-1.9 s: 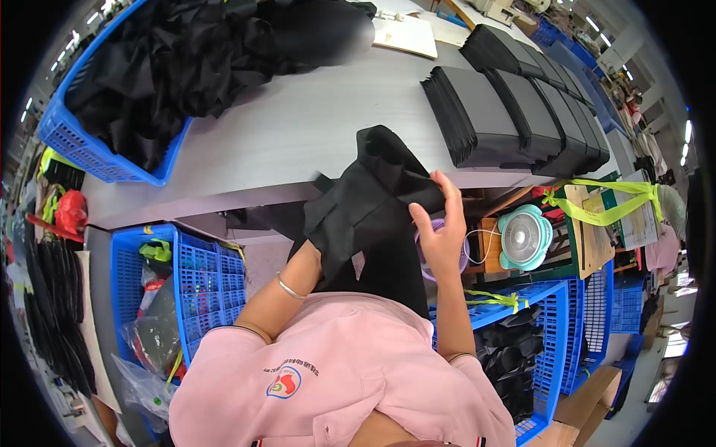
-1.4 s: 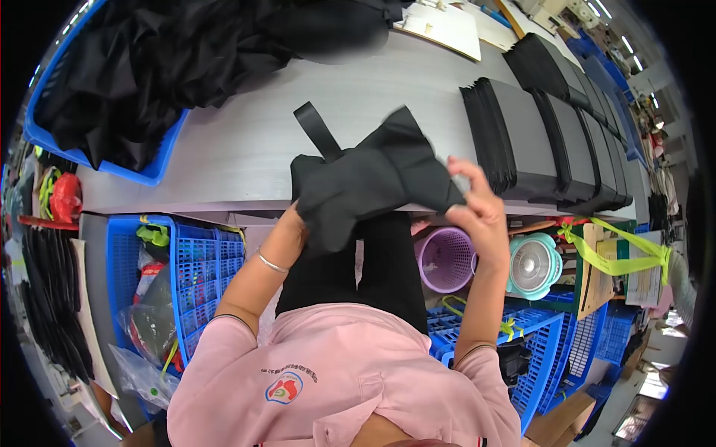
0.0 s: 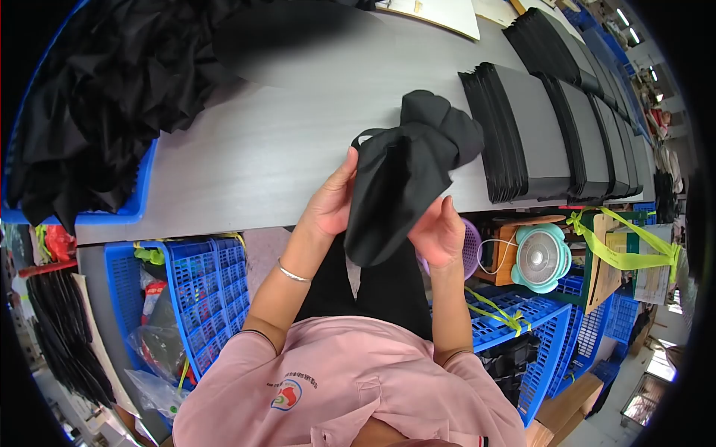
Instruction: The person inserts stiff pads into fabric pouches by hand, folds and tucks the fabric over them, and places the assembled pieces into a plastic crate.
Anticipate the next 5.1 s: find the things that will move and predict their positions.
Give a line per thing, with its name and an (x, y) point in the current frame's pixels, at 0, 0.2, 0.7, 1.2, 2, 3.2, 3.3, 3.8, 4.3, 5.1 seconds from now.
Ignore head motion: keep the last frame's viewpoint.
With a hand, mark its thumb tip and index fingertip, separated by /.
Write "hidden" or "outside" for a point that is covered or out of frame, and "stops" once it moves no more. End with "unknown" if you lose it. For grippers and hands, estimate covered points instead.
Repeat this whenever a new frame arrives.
black fabric pouch with loop: (408, 173) (426, 181) (420, 172) (397, 151) (397, 151) (406, 141) (413, 136) (420, 190) (447, 197) (440, 204)
stiff dark grey pad: (531, 125) (531, 125) (531, 125) (531, 125) (582, 153) (411, 252) (413, 248) hidden hidden hidden
left hand: (350, 150)/(384, 153) (380, 182)/(402, 168) (394, 201)/(408, 176) (368, 181)/(371, 150) (457, 345)/(488, 255) (368, 199)/(380, 172) (376, 196)/(396, 169) (413, 277)/(445, 277) (413, 253)/(419, 218) (416, 259)/(434, 229)
right hand: (454, 201)/(421, 178) (466, 207)/(436, 184) (444, 207)/(440, 204) (435, 195)/(457, 165) (558, 221)/(559, 216) (427, 288)/(430, 265) (428, 282)/(436, 256) (417, 241)/(415, 230) (456, 221)/(444, 206) (450, 222)/(433, 218)

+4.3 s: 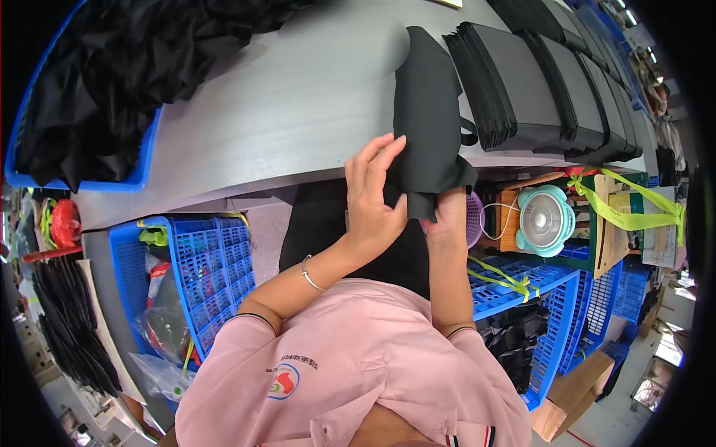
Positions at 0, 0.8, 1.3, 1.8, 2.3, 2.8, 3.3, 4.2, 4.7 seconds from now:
black fabric pouch with loop: (428, 123) (422, 129) (433, 115) (415, 115) (408, 120) (400, 130) (388, 167) (476, 247) (501, 362)
left hand: (403, 185)/(402, 141) (407, 194)/(419, 153) (399, 200)/(393, 147) (365, 189)/(378, 174) (398, 193)/(405, 185) (363, 187)/(348, 164) (364, 188)/(368, 176) (441, 226)/(441, 219) (404, 212)/(411, 203)
right hand: (444, 154)/(432, 143) (438, 155)/(422, 154) (440, 148)/(426, 138) (399, 170)/(400, 155) (384, 179)/(384, 161) (378, 186)/(380, 178) (379, 238)/(374, 219) (471, 277)/(462, 259) (500, 376)/(496, 381)

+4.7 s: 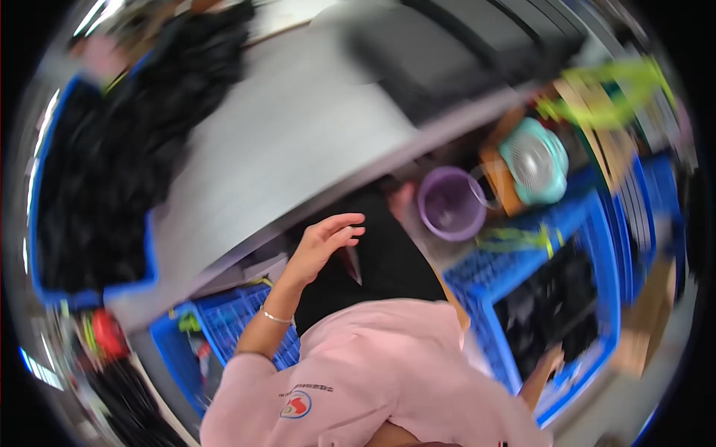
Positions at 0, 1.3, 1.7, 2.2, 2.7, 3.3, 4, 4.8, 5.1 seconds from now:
black fabric pouch with loop: hidden hidden (205, 157) (253, 148) (298, 143) (304, 153) (345, 181) (383, 165) (372, 163)
left hand: (350, 228)/(360, 217) (163, 189)/(151, 171) (210, 194)/(193, 165) (202, 193)/(189, 174) (246, 234)/(233, 220) (363, 199)/(336, 176) (393, 277)/(391, 270) (414, 271)/(363, 203) (346, 209)/(348, 207)
right hand: (558, 339)/(558, 345) (258, 260)/(231, 248) (225, 426)/(200, 403) (269, 314)/(258, 314) (321, 181)/(319, 160) (373, 193)/(360, 176) (351, 210)/(342, 192) (375, 167)/(365, 152) (368, 129)/(364, 120)

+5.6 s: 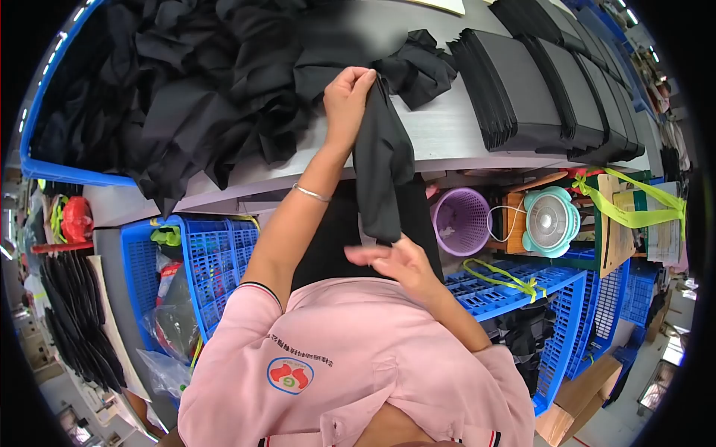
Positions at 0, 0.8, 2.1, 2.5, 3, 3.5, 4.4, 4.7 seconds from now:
black fabric pouch with loop: (380, 156) (416, 221) (385, 194) (373, 181) (388, 187) (387, 142) (424, 121) (422, 142)
left hand: (371, 75)/(374, 81) (398, 166)/(416, 174) (399, 194)/(415, 180) (387, 189)/(398, 171) (415, 189)/(424, 169) (374, 180)/(383, 155) (408, 150)/(398, 127) (383, 134)/(401, 130)
right hand: (380, 261)/(370, 226) (441, 154)/(427, 175) (457, 150)/(440, 141) (441, 94)/(438, 84) (428, 164)/(435, 136) (485, 117)/(469, 109) (432, 165)/(434, 145) (467, 166)/(448, 144)

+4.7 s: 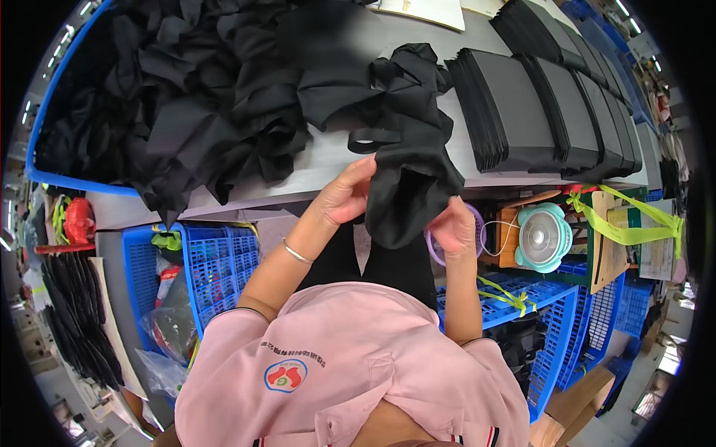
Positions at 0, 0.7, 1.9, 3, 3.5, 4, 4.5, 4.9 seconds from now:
black fabric pouch with loop: (409, 173) (397, 142) (398, 143) (425, 133) (425, 133) (417, 121) (451, 130) (449, 131)
stiff dark grey pad: (515, 98) (515, 98) (518, 97) (408, 167) (381, 190) (423, 237) (438, 216) (439, 228)
left hand: (374, 162)/(392, 155) (360, 171)/(363, 150) (417, 154)/(417, 105) (390, 197)/(437, 160) (401, 202)/(413, 197) (382, 171)/(387, 156) (428, 197)/(446, 186) (381, 178)/(400, 143)
right hand: (454, 192)/(438, 170) (438, 178)/(441, 177) (470, 101)/(488, 79) (422, 227)/(425, 226) (414, 233)/(442, 217) (443, 261)/(437, 245) (437, 227)/(447, 204) (446, 259)/(462, 238)

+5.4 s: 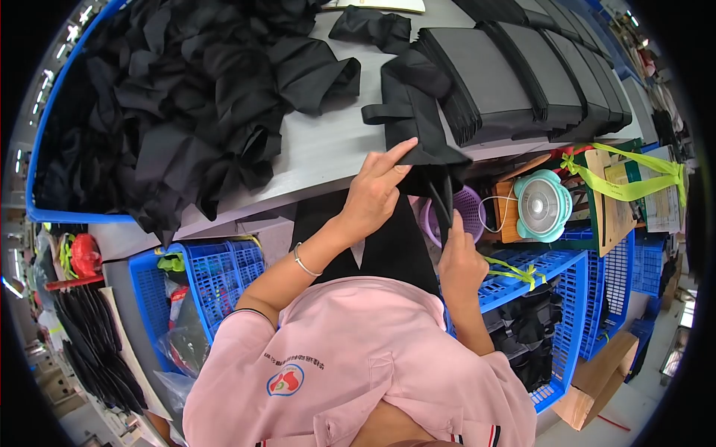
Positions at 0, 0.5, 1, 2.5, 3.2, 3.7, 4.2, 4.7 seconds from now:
black fabric pouch with loop: (416, 114) (399, 139) (375, 126) (387, 113) (394, 134) (394, 129) (381, 162) (418, 208)
left hand: (391, 185)/(408, 173) (413, 225)/(435, 208) (381, 192)/(374, 146) (361, 186)/(352, 154) (363, 203)/(370, 174) (397, 210)/(403, 207) (349, 186)/(367, 182) (372, 216)/(380, 210)
right hand: (445, 239)/(448, 211) (413, 193)/(413, 183) (416, 157)/(397, 144) (392, 142)/(397, 132) (387, 178)/(387, 168) (378, 190)/(380, 186) (366, 229)/(360, 225) (443, 203)/(429, 197)

